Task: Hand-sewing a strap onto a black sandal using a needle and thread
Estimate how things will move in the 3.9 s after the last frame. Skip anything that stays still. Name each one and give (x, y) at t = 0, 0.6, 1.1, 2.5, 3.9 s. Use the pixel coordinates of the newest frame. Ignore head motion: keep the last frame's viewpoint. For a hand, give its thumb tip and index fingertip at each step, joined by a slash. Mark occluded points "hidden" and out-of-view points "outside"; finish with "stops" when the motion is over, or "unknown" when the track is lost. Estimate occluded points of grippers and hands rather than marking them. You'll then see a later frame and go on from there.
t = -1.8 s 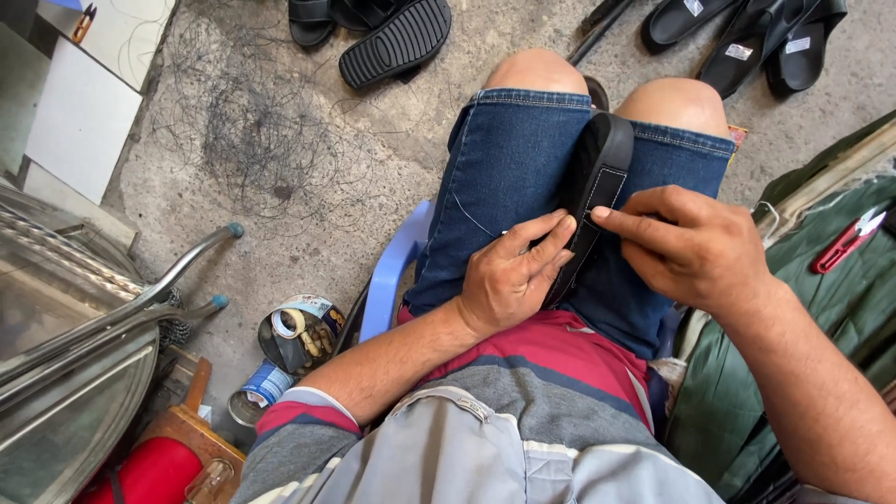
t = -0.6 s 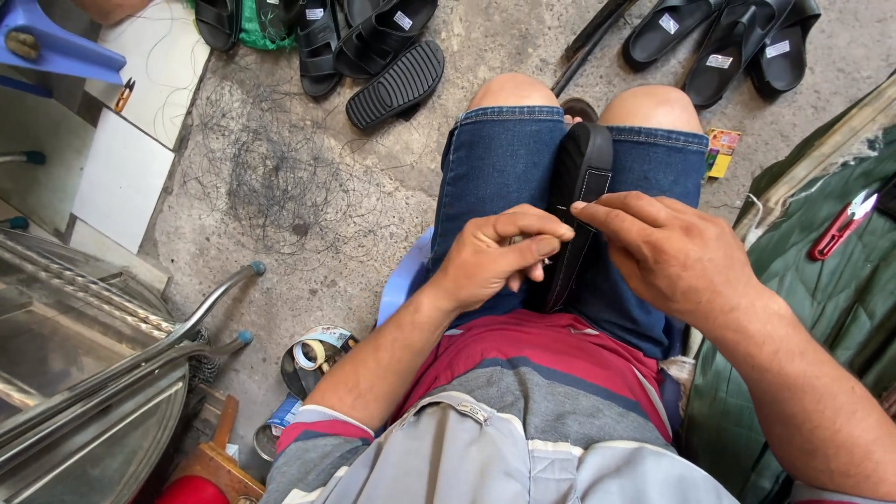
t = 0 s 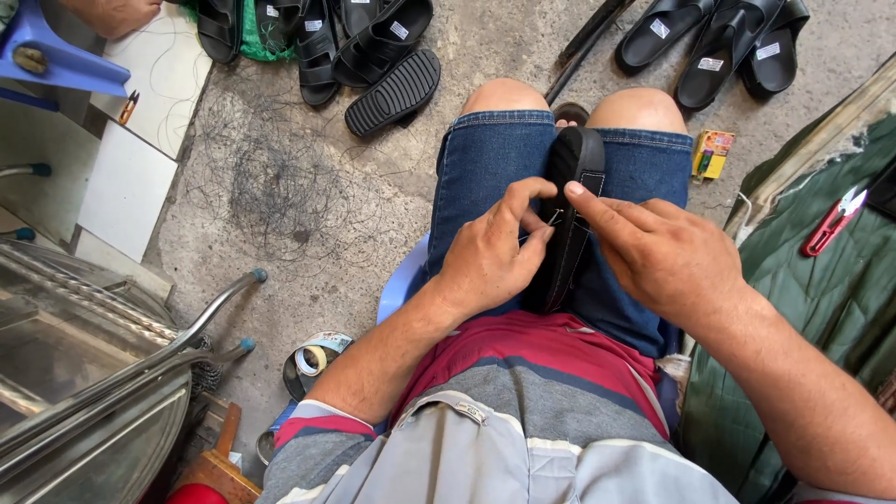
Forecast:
sewing awl needle: (554, 214) (613, 211) (620, 221) (624, 237) (725, 242)
thin white thread: (550, 223) (607, 232) (581, 223) (580, 240) (560, 219)
left hand: (544, 237)/(549, 187) (571, 241)/(583, 187) (568, 218)/(576, 208) (515, 243)/(524, 222) (405, 184)/(404, 185)
right hand: (601, 235)/(572, 191) (672, 244)/(636, 186) (592, 229)/(587, 213) (605, 226)/(601, 204) (692, 258)/(686, 200)

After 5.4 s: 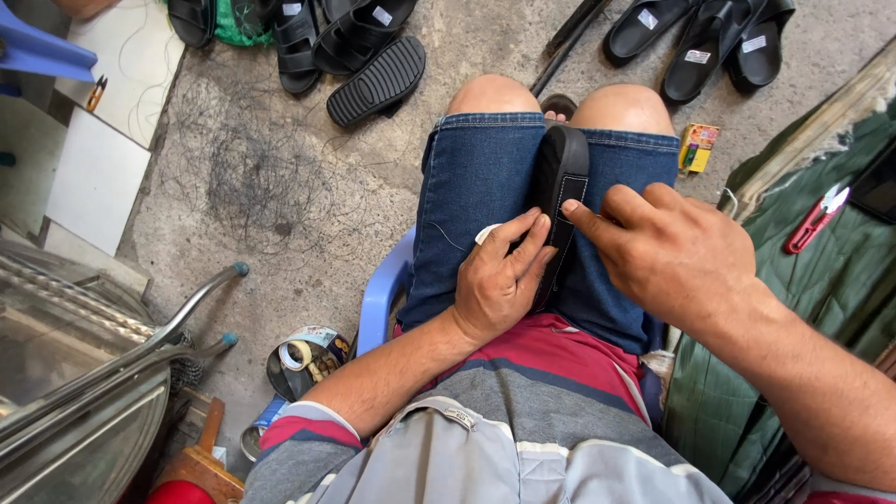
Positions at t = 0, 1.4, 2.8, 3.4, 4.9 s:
sewing awl needle: hidden (540, 207) (617, 226) (580, 220) (615, 213)
thin white thread: (442, 234) (536, 216) (587, 214) (569, 220) (570, 192)
left hand: (547, 250)/(545, 221) (515, 219)/(518, 203) (566, 223)/(573, 213) (552, 245)/(560, 235) (521, 258)/(529, 222)
right hand: (601, 236)/(569, 206) (575, 225)/(559, 194) (600, 247)/(602, 179) (584, 232)/(593, 215) (578, 197)/(579, 184)

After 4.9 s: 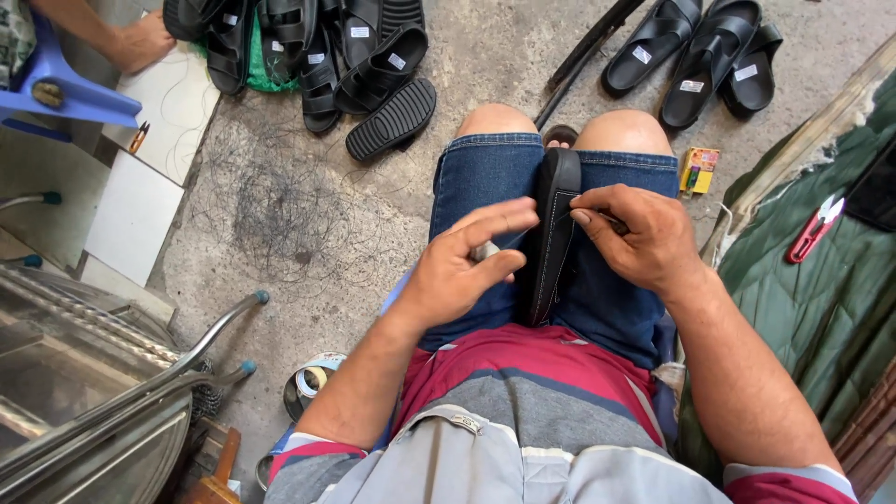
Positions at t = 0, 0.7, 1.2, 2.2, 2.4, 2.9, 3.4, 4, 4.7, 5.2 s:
black sandal with white stitching: (553, 235) (553, 235) (553, 235) (554, 216) (554, 210) (547, 207) (549, 208) (550, 227) (553, 236) (551, 228)
sewing awl needle: (610, 221) (642, 234) (576, 212) (561, 215) (558, 216) (550, 218) (533, 217) (538, 207) (579, 211) (610, 214)
thin white thread: (567, 203) (573, 224) (576, 227) (442, 241) (442, 241) (442, 241) (441, 246) (533, 224) (572, 226) (586, 231)
left hand: (523, 261)/(529, 228) (451, 233)/(466, 239) (517, 238)/(515, 194) (546, 252)/(539, 223) (552, 255)/(542, 222) (538, 259)/(527, 225) (542, 260)/(533, 225) (518, 230)/(532, 218) (524, 224)/(565, 177) (562, 247)/(557, 186)
right hand: (575, 208)/(576, 196) (609, 240)/(602, 218) (618, 239)/(587, 209) (599, 238)/(568, 210) (593, 231)/(568, 208) (582, 223)/(556, 216) (564, 222)/(554, 210) (585, 230)/(554, 207) (617, 258)/(570, 203) (658, 247)/(624, 189)

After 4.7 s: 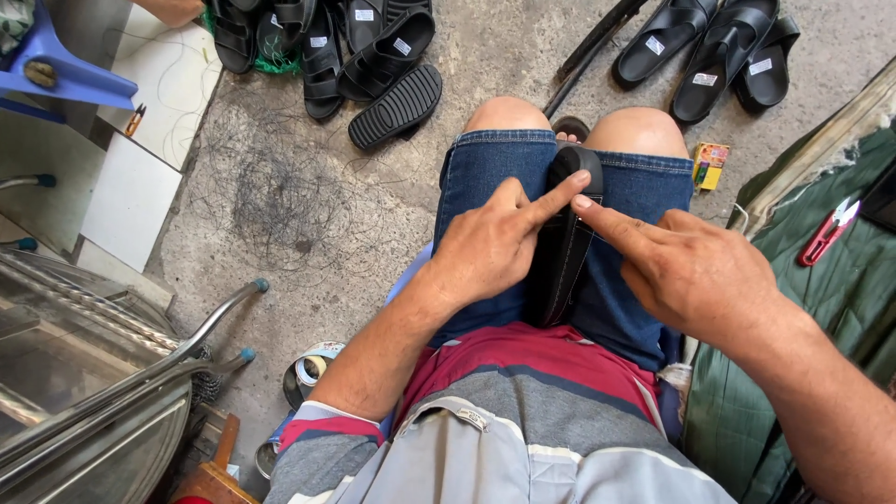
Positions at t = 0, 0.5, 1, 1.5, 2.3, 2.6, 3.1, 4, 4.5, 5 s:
black sandal with white stitching: (566, 238) (564, 231) (570, 233) (566, 221) (566, 237) (566, 237) (565, 239) (564, 237) (563, 225) (565, 219)
sewing awl needle: (594, 214) (626, 218) (605, 220) (587, 221) (636, 228) (631, 222) (635, 247) (580, 221) (570, 212) (572, 212)
thin white thread: (585, 228) (601, 235) (585, 222) (570, 221) (581, 240) (581, 210) (580, 219) (456, 242) stops
left hand: (536, 225)/(581, 177) (575, 250)/(573, 187) (576, 216)/(589, 201) (556, 247)/(565, 240) (516, 243)/(526, 219) (494, 312)/(523, 322) (546, 242)/(552, 205) (542, 242)/(544, 207) (557, 242)/(543, 215) (555, 246)/(551, 219)
right hand: (630, 262)/(584, 205) (673, 253)/(642, 193) (585, 236)/(582, 249) (589, 237)/(604, 231) (607, 214)/(604, 201) (596, 201)/(592, 191) (604, 228)/(593, 218) (629, 243)/(593, 214) (622, 225)/(580, 203) (611, 237)/(581, 205)

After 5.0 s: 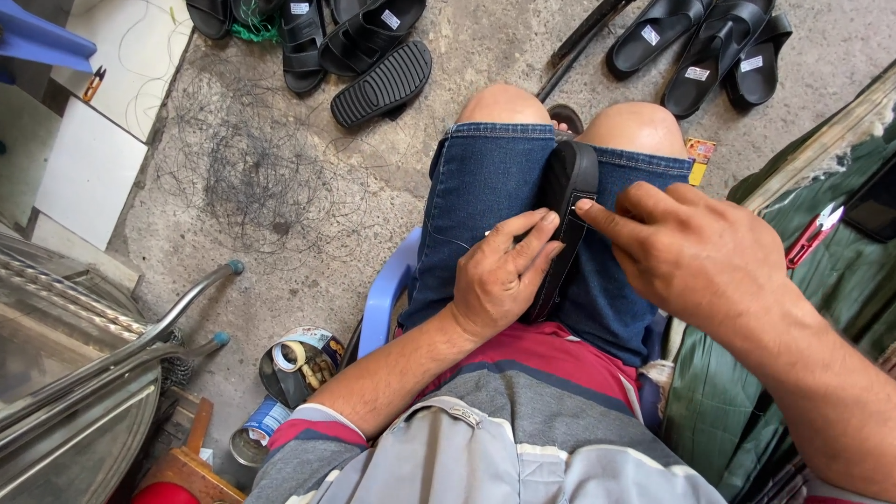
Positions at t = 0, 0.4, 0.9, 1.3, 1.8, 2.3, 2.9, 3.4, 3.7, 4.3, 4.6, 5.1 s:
black sandal with white stitching: (567, 217) (566, 207) (573, 209) (565, 227) (565, 227) (565, 232) (574, 230) (574, 232) (571, 227) (572, 241) stops
sewing awl needle: (574, 210) (564, 209) (551, 207) (560, 204) (561, 198) (597, 200) (641, 202) (582, 221) (586, 224) (638, 234) (640, 214) (640, 222)
thin white thread: (455, 241) (455, 241) (450, 243) (533, 227) (543, 210) (578, 217) (629, 229) (589, 219) (585, 221) (583, 238) (606, 217) (597, 209)
left hand: (555, 244)/(554, 217) (555, 247)/(553, 219) (562, 250)/(561, 220) (500, 245)/(508, 240) (530, 217)/(525, 191) (535, 226)/(574, 166) (588, 239)/(603, 181) (563, 224)/(569, 216) (560, 243)/(566, 237) (524, 230)/(532, 201) (529, 311)/(543, 318) (539, 233)/(557, 202)
right hand: (613, 237)/(584, 203) (600, 221)/(575, 201) (589, 214)/(575, 207) (595, 218)/(591, 197) (596, 219)/(583, 198) (609, 229)/(581, 183) (688, 237)/(665, 176) (601, 231)/(600, 236) (591, 238)/(604, 230) (629, 223)/(624, 187) (608, 199)/(611, 187) (605, 194)/(608, 187)

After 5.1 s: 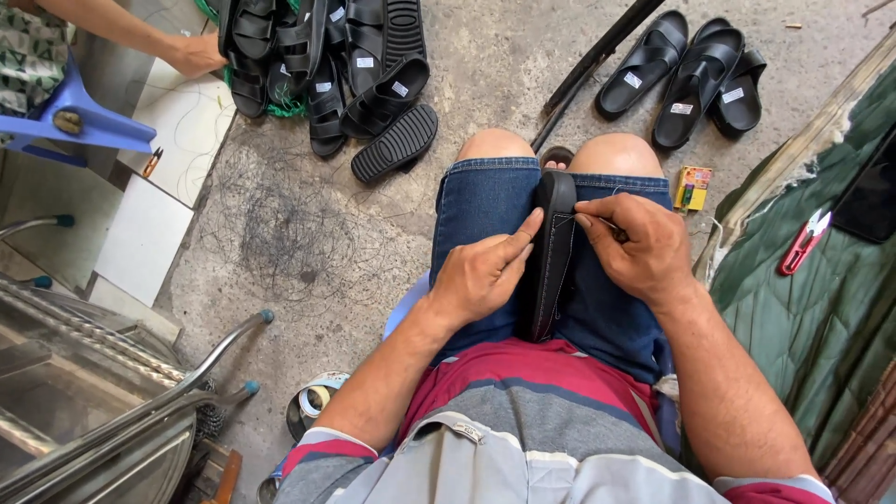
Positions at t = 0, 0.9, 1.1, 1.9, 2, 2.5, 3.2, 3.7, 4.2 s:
black sandal with white stitching: (550, 252) (540, 238) (543, 233) (546, 219) (547, 215) (548, 215) (547, 238) stops
sewing awl needle: (613, 230) (554, 217) (552, 213) (557, 218) (558, 216) (542, 220) (541, 212) (542, 209) hidden
thin white thread: (566, 217) (432, 243) (432, 243) (432, 243) (432, 243) (430, 245) (524, 226) (537, 216) (583, 226)
left hand: (526, 248)/(538, 219) (543, 256)/(528, 207) (542, 252)/(526, 217) (549, 259)/(534, 227) (550, 260)/(534, 227) (552, 261)/(535, 228) (515, 255)/(529, 244) (531, 238)/(530, 203) (529, 230)/(558, 181)
right hand: (579, 208)/(580, 202) (596, 232)/(561, 213) (597, 228)/(561, 209) (597, 225)/(566, 211) (587, 220)/(565, 212) (575, 220)/(561, 215) (575, 219)/(568, 203) (580, 226)/(556, 196) (633, 243)/(587, 188)

